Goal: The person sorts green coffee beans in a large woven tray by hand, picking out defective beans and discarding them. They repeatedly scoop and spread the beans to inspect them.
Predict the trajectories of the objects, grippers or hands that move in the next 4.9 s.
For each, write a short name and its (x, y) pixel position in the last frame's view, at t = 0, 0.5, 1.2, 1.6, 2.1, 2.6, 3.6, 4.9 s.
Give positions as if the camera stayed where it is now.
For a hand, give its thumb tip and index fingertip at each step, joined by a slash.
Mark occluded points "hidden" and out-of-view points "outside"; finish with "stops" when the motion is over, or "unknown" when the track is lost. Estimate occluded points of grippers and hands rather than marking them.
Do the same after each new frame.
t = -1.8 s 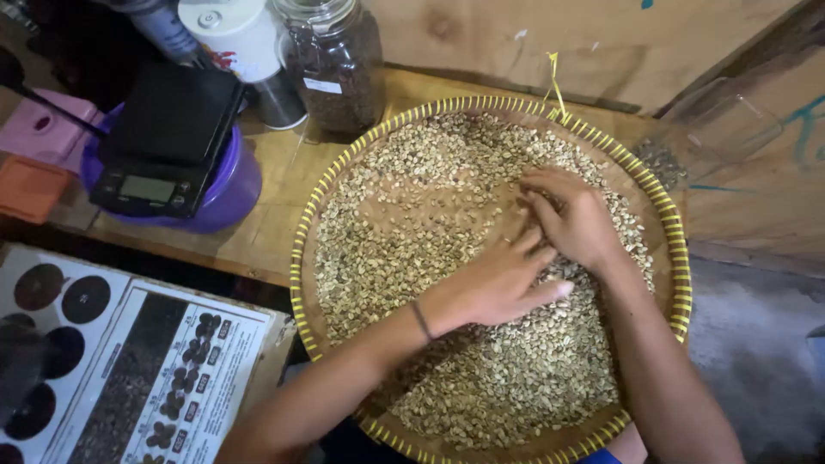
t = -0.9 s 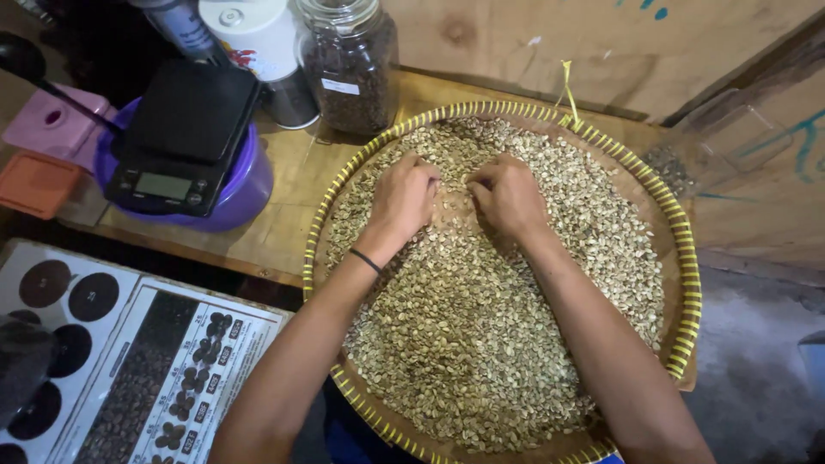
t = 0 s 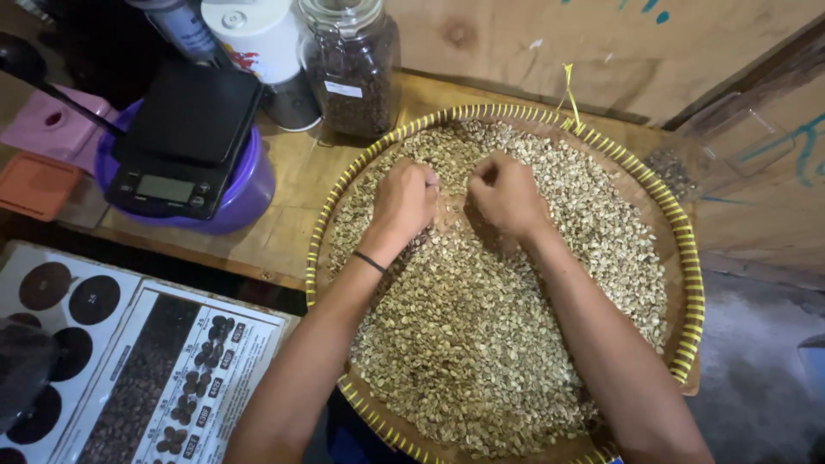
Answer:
left hand: (434, 195)/(434, 192) (433, 197)/(427, 191) (417, 173)/(417, 177) (403, 170)/(411, 171) (409, 172)/(416, 164) (420, 180)/(424, 182) (397, 149)/(406, 156) (442, 185)/(446, 185)
right hand: (469, 187)/(470, 184) (438, 199)/(434, 190) (445, 181)/(435, 189) (429, 166)/(418, 156) (438, 193)/(438, 192) (476, 172)/(465, 171) (428, 161)/(421, 155) (516, 192)/(504, 193)

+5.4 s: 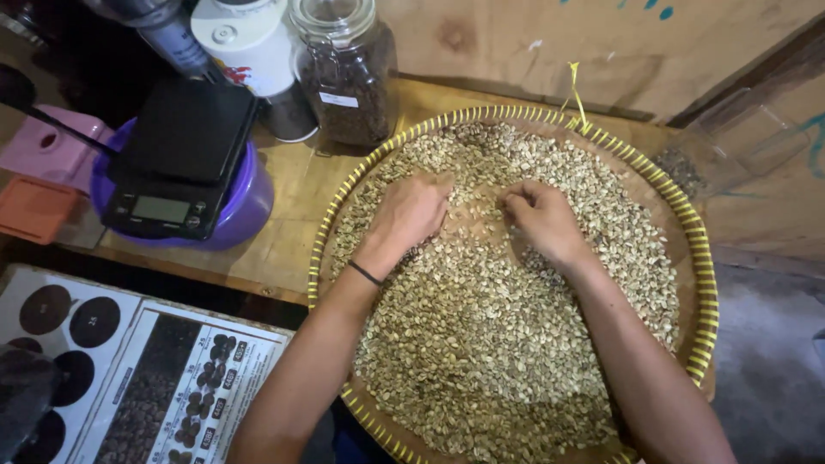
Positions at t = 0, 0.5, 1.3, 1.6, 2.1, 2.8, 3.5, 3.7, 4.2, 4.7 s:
left hand: (441, 205)/(447, 196) (428, 181)/(428, 184) (410, 175)/(419, 180) (419, 188)/(423, 182) (417, 215)/(423, 209) (413, 214)/(411, 219) (427, 208)/(433, 206) (434, 234)/(433, 230) (441, 249)/(435, 253) (445, 211)/(443, 210)
right hand: (507, 205)/(497, 204) (484, 211)/(478, 206) (445, 216)/(441, 210) (436, 215)/(431, 207) (479, 179)/(474, 189) (448, 212)/(451, 209) (455, 246)/(451, 238) (454, 243)/(452, 239) (476, 232)/(477, 231) (499, 260)/(480, 278)

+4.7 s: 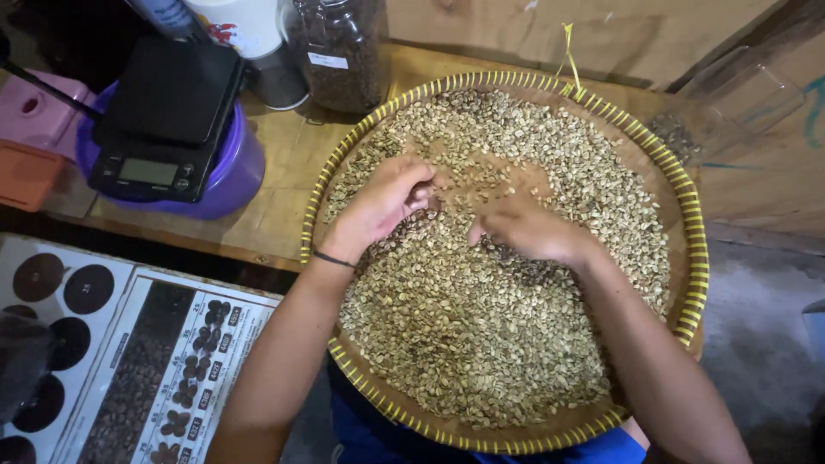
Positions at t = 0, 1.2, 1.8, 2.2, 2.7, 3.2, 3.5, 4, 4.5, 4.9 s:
left hand: (435, 173)/(433, 172) (511, 188)/(501, 176) (523, 214)/(518, 160) (496, 209)/(474, 158) (442, 192)/(413, 144) (422, 160)/(400, 127) (419, 156)/(419, 120) (467, 155)/(475, 100) (498, 200)/(500, 142) (477, 216)/(466, 167)
right hand: (488, 222)/(470, 241) (496, 191)/(470, 194) (670, 102)/(652, 115) (733, 78)/(721, 76) (514, 158)/(527, 113) (431, 230)/(421, 183) (510, 195)/(489, 181) (527, 158)/(537, 116) (490, 196)/(508, 140) (491, 212)/(509, 164)

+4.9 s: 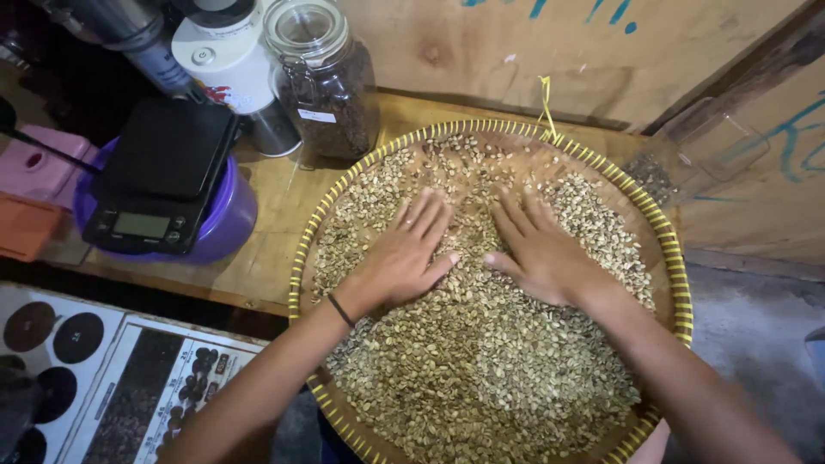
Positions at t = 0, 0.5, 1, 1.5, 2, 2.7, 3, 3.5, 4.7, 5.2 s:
left hand: (460, 259)/(449, 210) (414, 198)/(424, 187) (423, 157)/(419, 156) (415, 189)/(406, 179) (397, 174)/(405, 171) (418, 186)/(420, 179) (418, 182)/(419, 179) (417, 183)/(416, 188) (426, 187)/(436, 183) (434, 196)/(446, 192)
right hand: (474, 255)/(491, 206) (481, 219)/(481, 215) (436, 158)/(433, 149) (443, 173)/(448, 171) (432, 167)/(421, 158) (428, 171)/(428, 174) (455, 163)/(450, 169) (440, 183)/(441, 179) (478, 154)/(458, 159) (453, 168)/(454, 167)

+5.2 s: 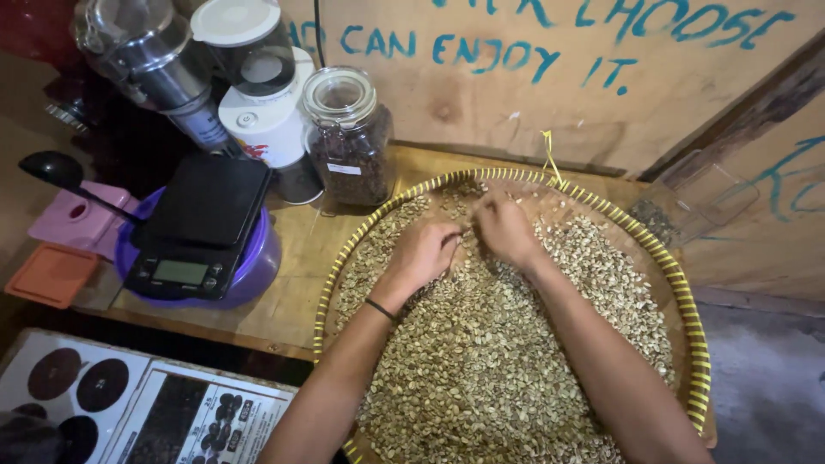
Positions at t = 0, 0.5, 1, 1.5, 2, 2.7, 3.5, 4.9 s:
left hand: (452, 245)/(464, 241) (460, 246)/(462, 245) (448, 213)/(457, 223) (464, 233)/(471, 230) (470, 230)/(467, 226) (462, 245)/(454, 252) (468, 221)/(470, 231) (464, 213)/(465, 213)
right hand: (470, 218)/(471, 218) (489, 221)/(482, 209) (504, 198)/(497, 211) (484, 232)/(481, 225) (503, 212)/(504, 214) (477, 252)/(480, 252) (530, 208)/(525, 197) (490, 217)/(495, 211)

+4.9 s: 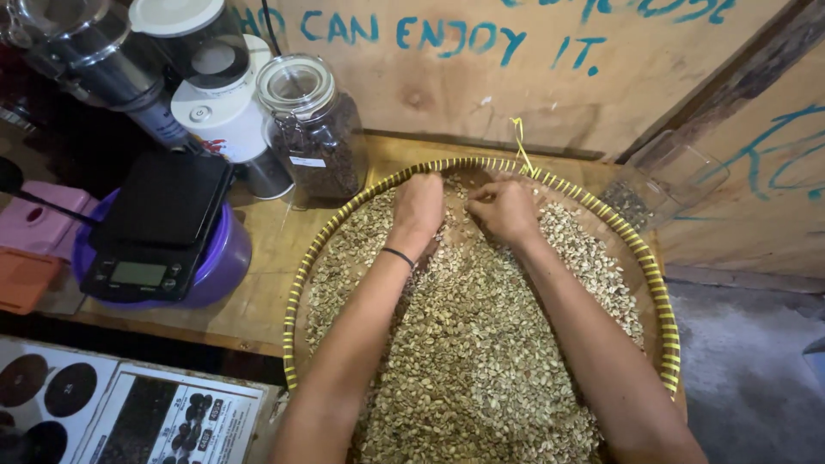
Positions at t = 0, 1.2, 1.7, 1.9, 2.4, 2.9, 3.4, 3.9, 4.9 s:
left hand: (436, 201)/(438, 201) (490, 201)/(486, 203) (564, 269)/(551, 222) (533, 261)/(537, 236) (512, 324)/(485, 265) (475, 314)/(439, 261) (518, 301)/(491, 254) (561, 345)/(542, 294) (415, 252)/(413, 250)
right hand: (461, 204)/(467, 197) (493, 212)/(481, 210) (511, 207)/(491, 206) (514, 228)/(500, 229) (645, 149)/(643, 161) (628, 180)/(619, 173) (548, 244)/(550, 226) (496, 270)/(485, 236) (446, 273)/(441, 267)

